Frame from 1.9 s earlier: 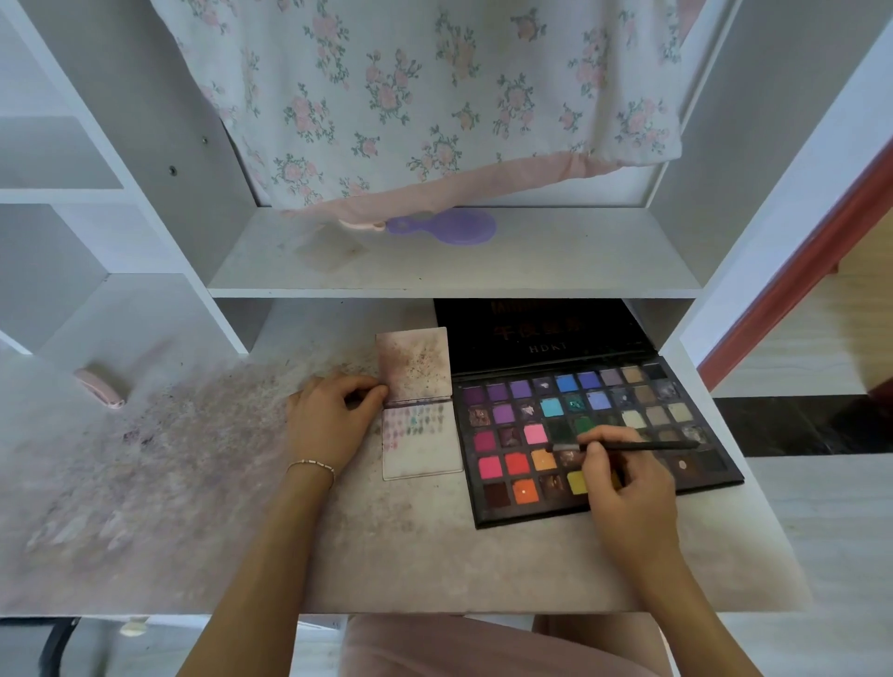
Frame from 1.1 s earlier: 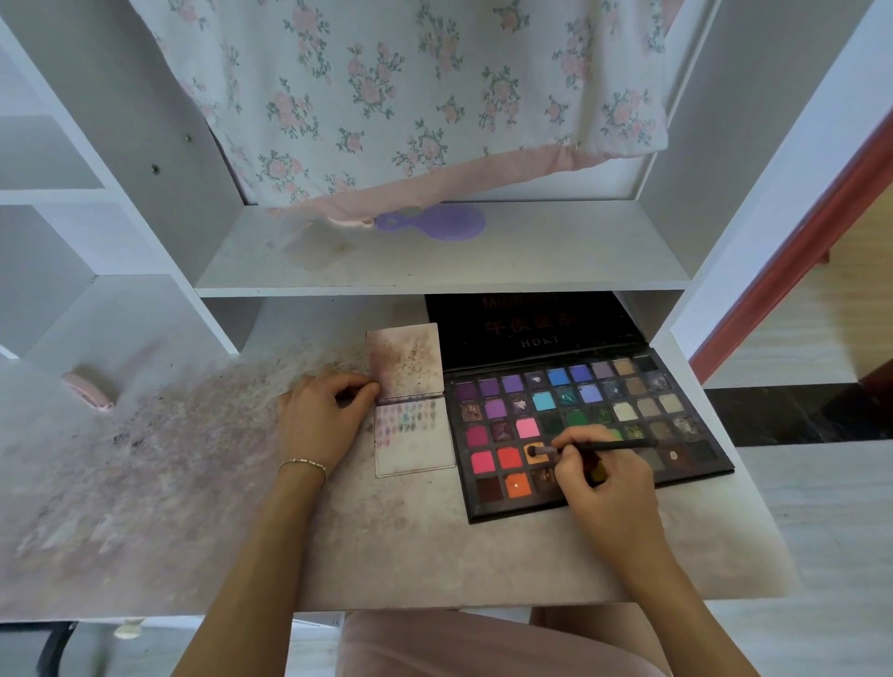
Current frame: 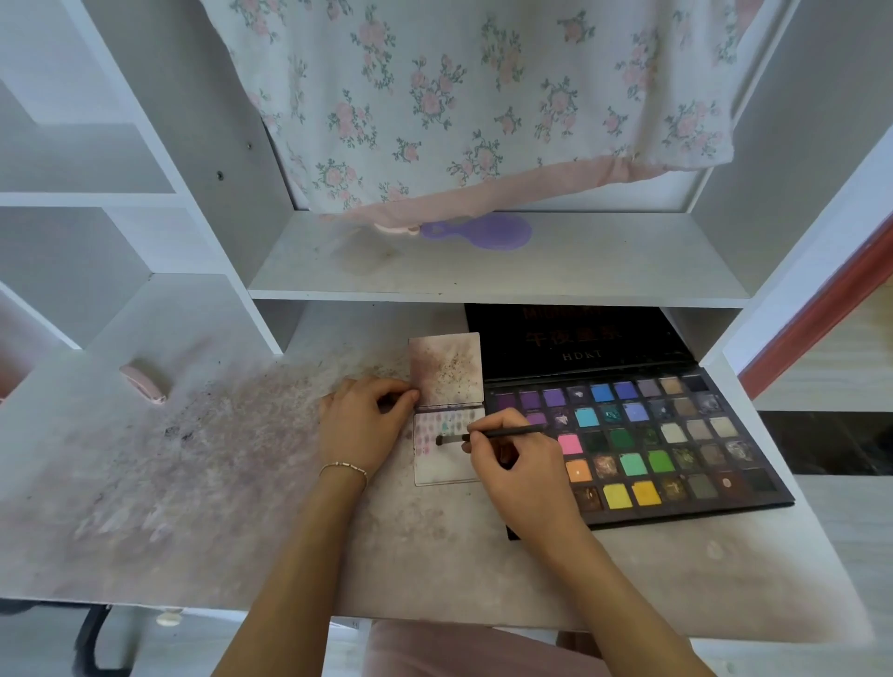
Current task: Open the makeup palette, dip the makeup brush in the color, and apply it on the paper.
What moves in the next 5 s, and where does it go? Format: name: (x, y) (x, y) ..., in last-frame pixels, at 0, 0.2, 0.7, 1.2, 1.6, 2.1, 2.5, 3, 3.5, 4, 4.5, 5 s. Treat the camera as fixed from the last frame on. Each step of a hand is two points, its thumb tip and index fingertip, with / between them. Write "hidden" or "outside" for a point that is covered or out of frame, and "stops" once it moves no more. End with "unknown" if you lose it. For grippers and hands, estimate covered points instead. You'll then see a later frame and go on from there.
black makeup brush: (491, 433) (488, 436) (486, 439) (487, 441) (486, 439) (518, 432) (633, 449) (681, 459) (675, 461) (685, 460) (547, 439) (494, 434)
right hand: (468, 433)/(464, 434) (464, 436)/(460, 440) (464, 442)/(458, 442) (465, 443)/(458, 443) (464, 439)/(458, 440) (495, 428)/(477, 408) (587, 440)/(579, 443) (639, 453)/(635, 454) (627, 459)/(623, 460) (640, 450)/(637, 456) (514, 437)/(513, 442) (466, 432)/(465, 434)

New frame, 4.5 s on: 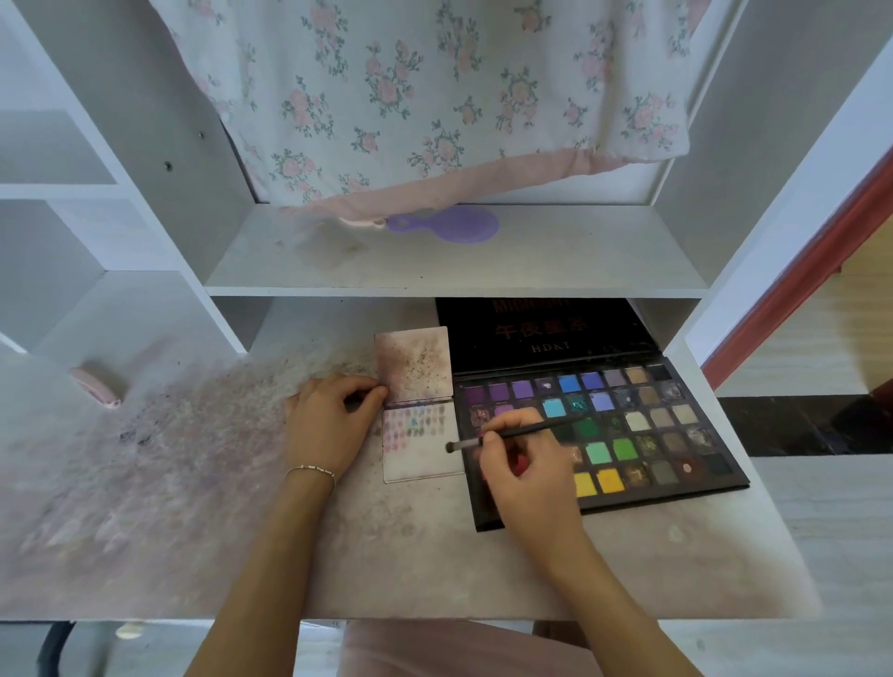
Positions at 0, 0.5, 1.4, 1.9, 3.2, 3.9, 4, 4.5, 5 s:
black makeup brush: (513, 431) (462, 428) (462, 429) (459, 431) (678, 475) (671, 480) (675, 483) (540, 444) (469, 423)
right hand: (481, 431)/(479, 436) (434, 428)/(432, 430) (433, 432)/(431, 435) (433, 434)/(432, 439) (632, 457)/(630, 454) (626, 466)/(628, 469) (629, 467)/(629, 469) (507, 442)/(506, 439) (451, 423)/(450, 421)

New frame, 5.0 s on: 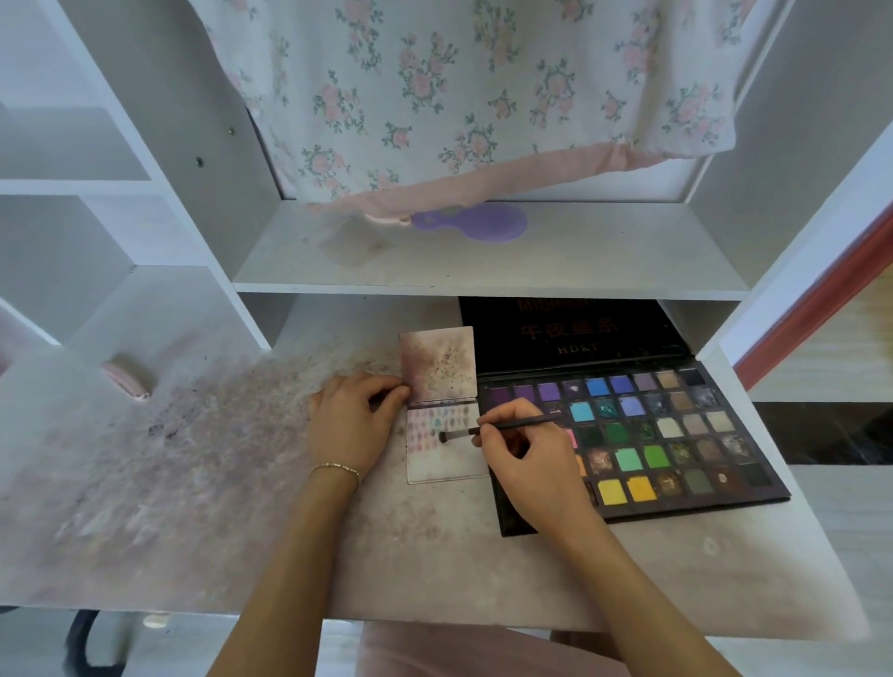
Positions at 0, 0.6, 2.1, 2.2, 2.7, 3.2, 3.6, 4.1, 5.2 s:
black makeup brush: (495, 426) (497, 428) (522, 415) (526, 417) (674, 449) (747, 467) (745, 468) (750, 470) (498, 427)
right hand: (476, 425)/(476, 424) (476, 427)/(476, 430) (498, 410)/(489, 394) (503, 410)/(490, 395) (628, 436)/(627, 436) (699, 455)/(698, 458) (696, 457)/(695, 461) (696, 456)/(695, 459) (477, 425)/(475, 427)

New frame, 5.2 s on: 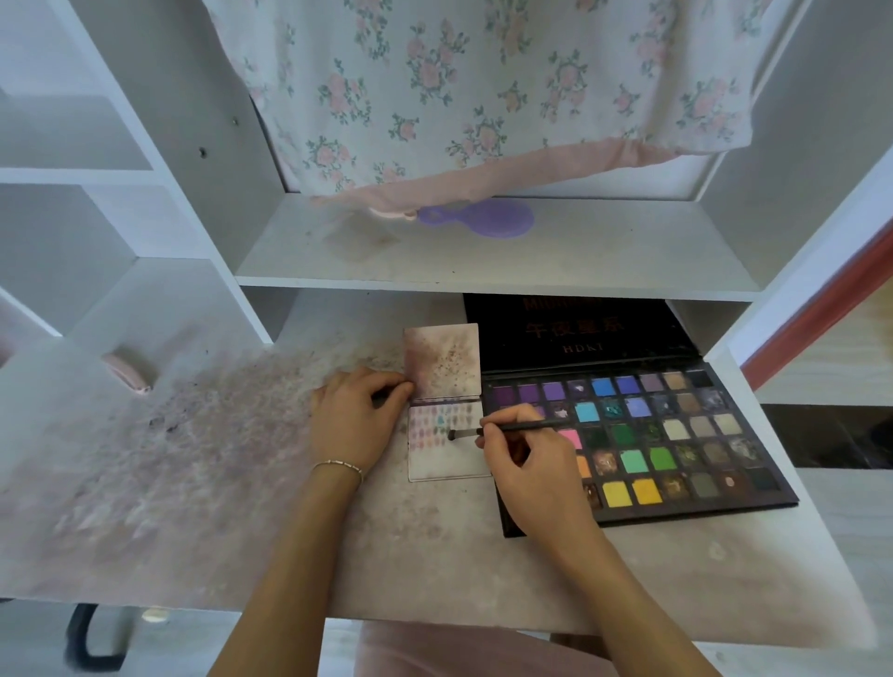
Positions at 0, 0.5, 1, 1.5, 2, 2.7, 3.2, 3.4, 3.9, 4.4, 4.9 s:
black makeup brush: (502, 427) (504, 428) (506, 428) (505, 427) (520, 423) (696, 454) (797, 475) (777, 470) (780, 472) (732, 466) (538, 431)
right hand: (481, 424)/(479, 426) (478, 428)/(478, 431) (479, 425)/(478, 431) (479, 425)/(478, 432) (497, 417)/(491, 415) (656, 444)/(655, 429) (749, 456)/(741, 458) (730, 456)/(721, 454) (732, 458)/(720, 455) (680, 451)/(676, 454) (503, 430)/(502, 433)

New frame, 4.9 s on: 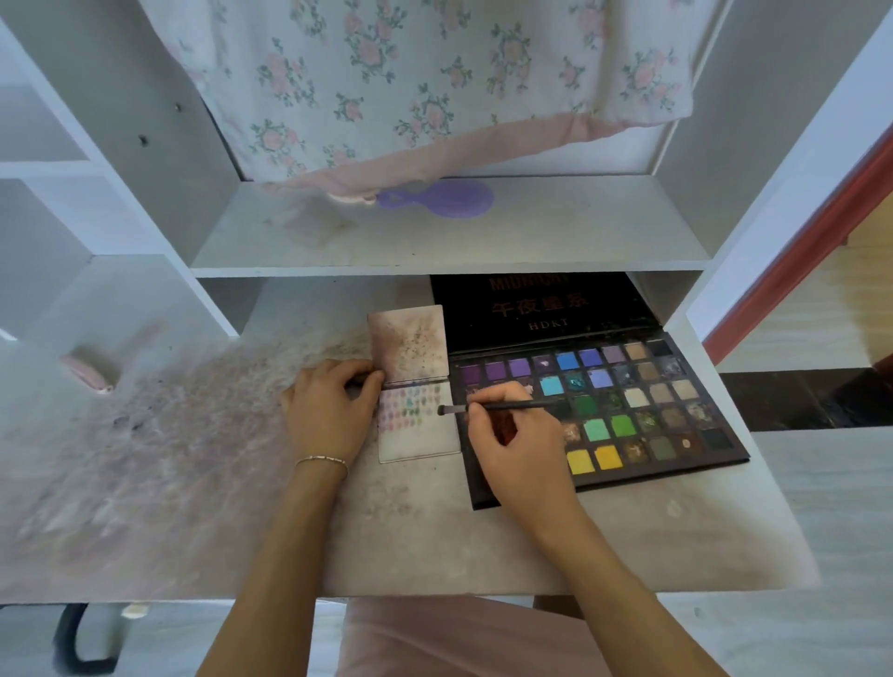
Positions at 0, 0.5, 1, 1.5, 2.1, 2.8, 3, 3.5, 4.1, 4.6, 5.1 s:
black makeup brush: (501, 405) (481, 411) (479, 410) (478, 409) (506, 408) (727, 438) (769, 438) (756, 435) (746, 437) (584, 427) (488, 411)
right hand: (468, 406)/(465, 409) (453, 410)/(444, 407) (454, 411)/(445, 407) (454, 409)/(445, 405) (482, 401)/(463, 388) (671, 420)/(672, 416) (721, 418)/(719, 413) (707, 417)/(710, 420) (692, 417)/(695, 419) (537, 417)/(536, 420) (457, 406)/(454, 407)

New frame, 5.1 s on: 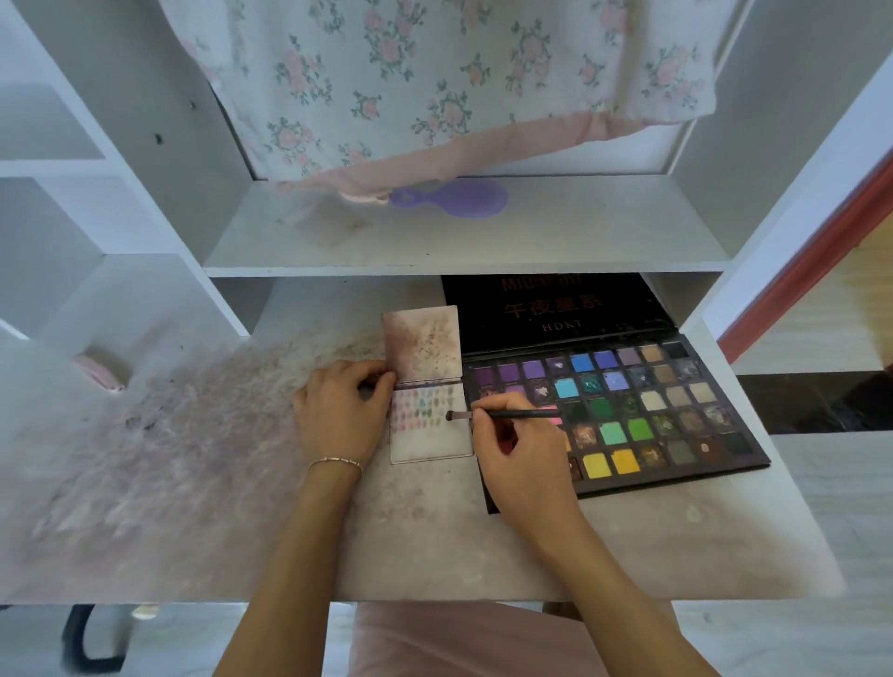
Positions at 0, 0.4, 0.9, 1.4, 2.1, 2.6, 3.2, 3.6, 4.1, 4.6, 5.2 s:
black makeup brush: (504, 413) (497, 415) (496, 416) (495, 415) (529, 420) (657, 431) (817, 450) (790, 439) (795, 443) (719, 435) (516, 406)
right hand: (472, 409)/(469, 410) (466, 413)/(461, 412) (467, 415)/(460, 412) (468, 413)/(459, 411) (497, 412)/(485, 401) (612, 418)/(609, 408) (777, 429)/(768, 417) (749, 422)/(741, 412) (749, 422)/(739, 414) (666, 418)/(663, 414) (476, 405)/(474, 406)

